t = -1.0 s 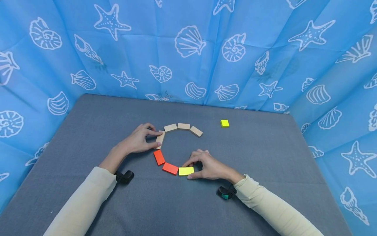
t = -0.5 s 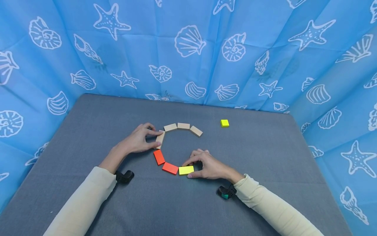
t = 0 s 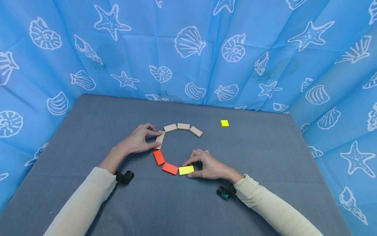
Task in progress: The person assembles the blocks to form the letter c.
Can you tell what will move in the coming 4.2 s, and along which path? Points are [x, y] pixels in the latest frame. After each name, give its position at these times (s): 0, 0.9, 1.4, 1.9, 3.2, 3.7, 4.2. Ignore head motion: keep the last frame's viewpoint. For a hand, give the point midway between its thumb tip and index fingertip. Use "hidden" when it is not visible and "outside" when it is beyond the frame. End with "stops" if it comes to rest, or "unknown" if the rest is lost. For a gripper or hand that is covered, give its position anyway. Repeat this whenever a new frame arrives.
small yellow square block: [224, 123] [224, 123] [225, 123] [223, 127] [213, 145] [202, 158] [199, 165]
right hand: [188, 172] [216, 130] [227, 123] [224, 128] [213, 147] [204, 160] [201, 168]

